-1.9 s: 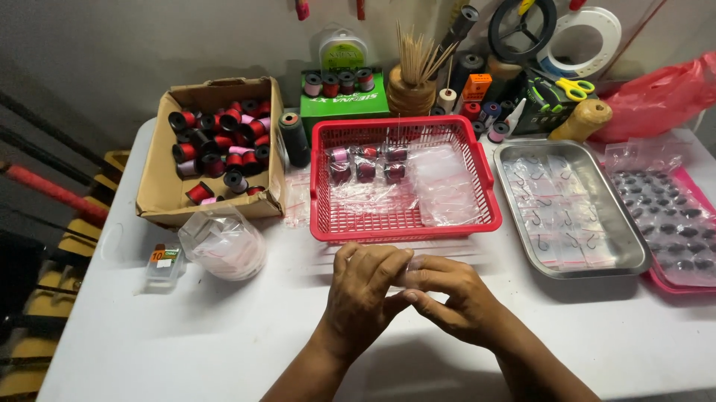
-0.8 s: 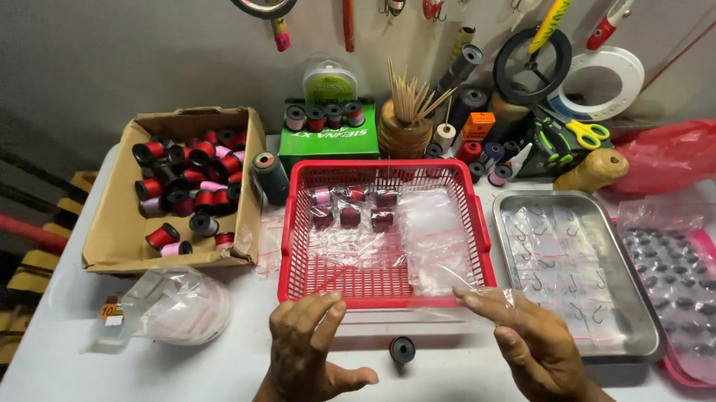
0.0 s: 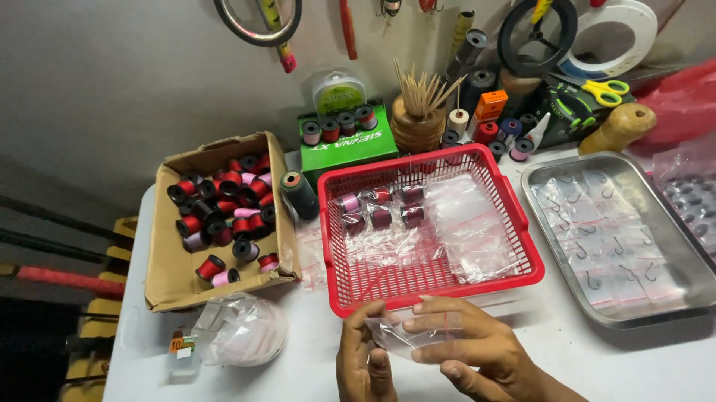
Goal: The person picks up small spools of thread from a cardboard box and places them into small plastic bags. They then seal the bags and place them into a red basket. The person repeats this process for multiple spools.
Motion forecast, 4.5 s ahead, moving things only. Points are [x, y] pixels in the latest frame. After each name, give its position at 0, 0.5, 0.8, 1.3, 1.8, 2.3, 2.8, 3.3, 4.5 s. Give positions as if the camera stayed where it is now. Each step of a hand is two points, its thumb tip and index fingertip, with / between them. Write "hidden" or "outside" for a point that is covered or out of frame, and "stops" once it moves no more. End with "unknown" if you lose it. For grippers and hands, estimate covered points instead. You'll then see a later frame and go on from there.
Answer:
small clear zip bag: [414, 333] [429, 325] [441, 330] [446, 326] [446, 328] [446, 327] [459, 335] [456, 349] [394, 336]
left hand: [378, 352]/[381, 305] [393, 326]/[396, 321] [400, 317]/[400, 309] [412, 316]/[414, 316] [409, 317]/[413, 308] [400, 325]/[396, 297] [485, 361]/[455, 306] [489, 370]/[455, 316] [439, 359]/[383, 297]
right hand: [444, 367]/[415, 358] [471, 342]/[449, 296] [476, 332]/[458, 322] [470, 321]/[454, 308] [467, 339]/[447, 323] [488, 319]/[461, 318] [462, 368]/[449, 359] [460, 377]/[442, 366] [473, 349]/[471, 335]

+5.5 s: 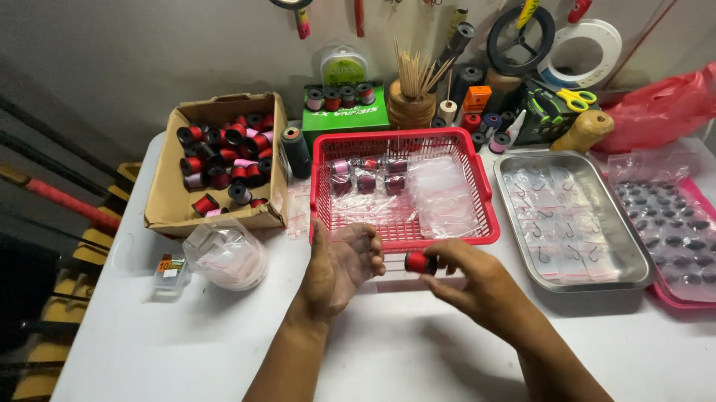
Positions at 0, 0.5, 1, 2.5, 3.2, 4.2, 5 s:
small clear zip bag: [351, 264] [396, 299] [405, 311] [408, 295] [414, 305] [419, 302] [404, 293]
red thread spool with black ends: [421, 262] [425, 246] [422, 259] [425, 273] [427, 282] [428, 278] [411, 287]
left hand: [312, 220]/[374, 233] [387, 248]/[426, 278] [404, 259]/[436, 298] [419, 281]/[430, 282] [412, 272]/[431, 284] [410, 261]/[409, 267] [405, 257]/[407, 267]
right hand: [424, 284]/[423, 250] [435, 258]/[434, 237] [435, 267]/[426, 250] [431, 264]/[422, 259] [434, 270]/[417, 272] [434, 260]/[428, 271] [418, 294]/[405, 272]

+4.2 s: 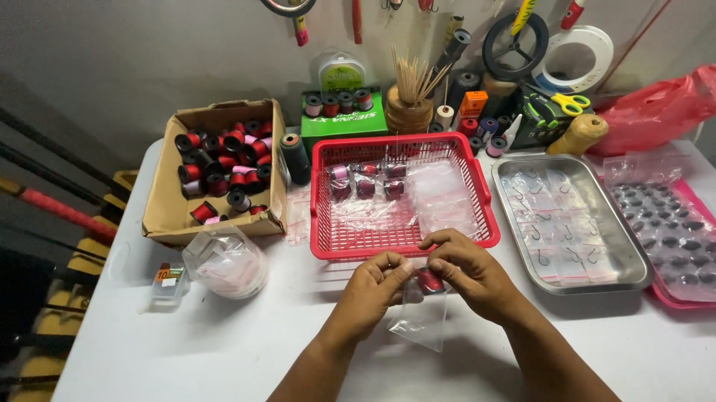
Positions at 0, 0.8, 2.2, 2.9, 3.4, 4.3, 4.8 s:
small clear zip bag: [421, 306] [406, 296] [419, 269] [412, 257] [416, 253] [411, 259] [411, 261]
red thread spool with black ends: [430, 281] [413, 291] [414, 283] [412, 263] [414, 263] [410, 267] [409, 270]
left hand: [411, 264]/[410, 270] [406, 261]/[408, 271] [415, 267]/[410, 271] [404, 258]/[404, 257] [401, 256]/[399, 258] stops
right hand: [436, 263]/[429, 274] [419, 298]/[406, 276] [442, 263]/[443, 245] [435, 255]/[424, 258] [442, 250]/[428, 242] [435, 253]/[423, 243] [427, 258]/[416, 253]

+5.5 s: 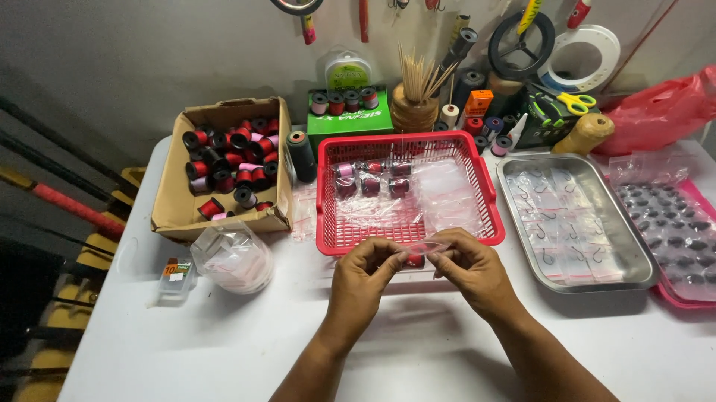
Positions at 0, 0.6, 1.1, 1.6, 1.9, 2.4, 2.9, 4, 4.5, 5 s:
red thread spool with black ends: [414, 260] [416, 263] [415, 259] [415, 266] [415, 266] [417, 268] [423, 273] [418, 271] stops
left hand: [407, 256]/[407, 253] [403, 251]/[400, 257] [403, 252]/[399, 253] [408, 256]/[410, 253] [403, 251]/[407, 250] [411, 258]/[412, 254] [417, 264]/[422, 262] [417, 264]/[418, 261] [412, 259]/[412, 256] [412, 261]/[412, 260]
right hand: [429, 255]/[422, 245] [441, 249]/[425, 249] [438, 248]/[425, 243] [433, 253]/[424, 240] [436, 247]/[422, 240] [431, 255]/[425, 246] [429, 263]/[428, 262] [430, 263]/[433, 260] [437, 256]/[438, 252] [438, 257]/[439, 254]

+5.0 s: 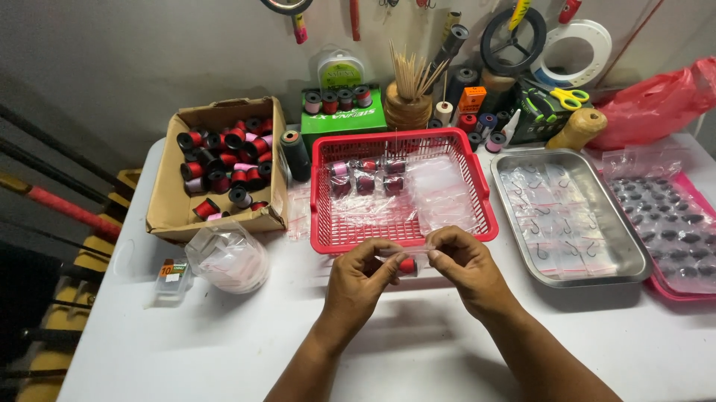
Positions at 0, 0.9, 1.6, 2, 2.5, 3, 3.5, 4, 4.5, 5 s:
small clear zip bag: [409, 257] [412, 262] [417, 261] [416, 268] [416, 269] [418, 270] [419, 269] [416, 270] stops
red thread spool with black ends: [406, 265] [411, 267] [417, 266] [414, 273] [414, 275] [416, 277] [416, 275] [413, 275] stops
left hand: [404, 258]/[404, 256] [408, 262]/[409, 257] [404, 258]/[404, 257] [414, 268]/[412, 264] [417, 272]/[417, 267] [417, 272]/[416, 263] [418, 272]/[418, 266] [408, 266]/[412, 261] [405, 264]/[408, 266] [403, 263]/[406, 266]
right hand: [431, 254]/[431, 251] [428, 257]/[430, 259] [431, 256]/[432, 257] [421, 270]/[418, 261] [414, 272]/[418, 266] [419, 272]/[421, 266] [418, 273]/[422, 267] [425, 269]/[430, 267] [432, 267]/[434, 265] [432, 264]/[435, 264]

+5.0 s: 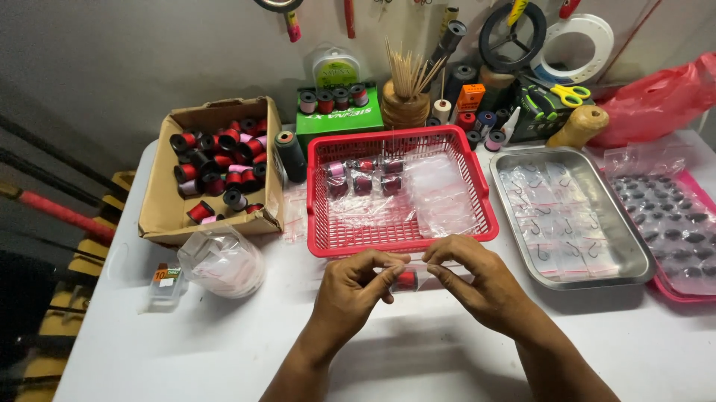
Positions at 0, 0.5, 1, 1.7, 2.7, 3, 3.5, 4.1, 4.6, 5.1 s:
small clear zip bag: [411, 274] [409, 271] [411, 268] [393, 247] [419, 277] [419, 271] [415, 267] [409, 264] stops
red thread spool with black ends: [406, 279] [405, 275] [408, 275] [392, 240] [421, 287] [418, 281] [412, 274] [407, 270] stops
left hand: [400, 267]/[403, 271] [399, 264]/[404, 266] [406, 266]/[407, 267] [394, 263]/[397, 254] [404, 264]/[411, 258] [411, 266]/[418, 261] [402, 262]/[408, 260] [395, 264]/[394, 262] [406, 270]/[404, 266] [400, 263]/[400, 262]
right hand: [430, 268]/[433, 269] [430, 264]/[434, 271] [429, 263]/[427, 263] [430, 264]/[418, 246] [426, 261]/[412, 260] [421, 265]/[422, 263] [428, 259]/[414, 262] [434, 260]/[410, 258] [421, 269]/[409, 263] [420, 260]/[419, 245]

